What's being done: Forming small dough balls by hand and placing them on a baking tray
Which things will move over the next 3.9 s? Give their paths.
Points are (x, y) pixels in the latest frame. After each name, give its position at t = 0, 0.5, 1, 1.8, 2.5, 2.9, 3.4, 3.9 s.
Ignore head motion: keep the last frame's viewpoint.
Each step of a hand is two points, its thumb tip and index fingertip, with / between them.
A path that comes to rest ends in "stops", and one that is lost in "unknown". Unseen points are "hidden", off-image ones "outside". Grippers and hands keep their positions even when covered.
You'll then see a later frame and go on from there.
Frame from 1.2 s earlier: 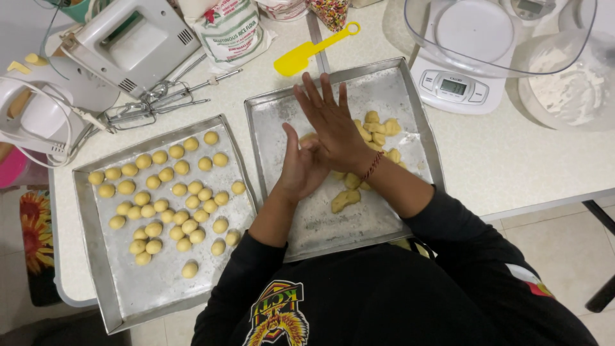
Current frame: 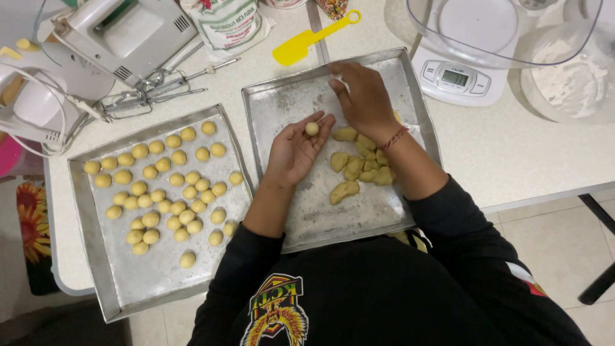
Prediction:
round yellow dough ball: (311, 129) (216, 153) (229, 201) (242, 191) stops
lump of yellow dough: hidden (303, 131) (310, 132) (306, 134) (297, 130) (303, 127) (312, 125) (321, 124)
left hand: (306, 122)/(323, 114) (229, 152)/(224, 141) (227, 208)/(213, 192) (304, 116)/(311, 126) (294, 115)/(302, 119) (301, 117)/(311, 111) (320, 125)/(311, 112) (313, 118)/(315, 117)
right hand: (332, 80)/(329, 69) (312, 140)/(303, 123) (315, 143)/(312, 127) (398, 73)/(403, 58) (402, 79)/(427, 68) (379, 84)/(406, 54) (317, 139)/(308, 121) (314, 130)/(312, 117)

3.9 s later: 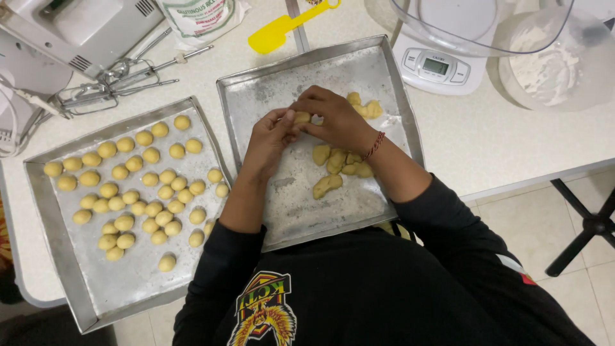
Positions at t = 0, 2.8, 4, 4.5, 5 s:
lump of yellow dough: (302, 118) (454, 9) (298, 97) (301, 114) (329, 80)
small bit of yellow dough: hidden (302, 129) (287, 109) (287, 112) (288, 115)
left hand: (294, 112)/(296, 111) (307, 133)/(304, 127) (280, 104)/(287, 103) (288, 105)/(289, 112) (282, 107)/(285, 118)
right hand: (295, 124)/(293, 111) outside (295, 96)/(293, 86) (291, 118)/(290, 109) (319, 79)/(317, 78)

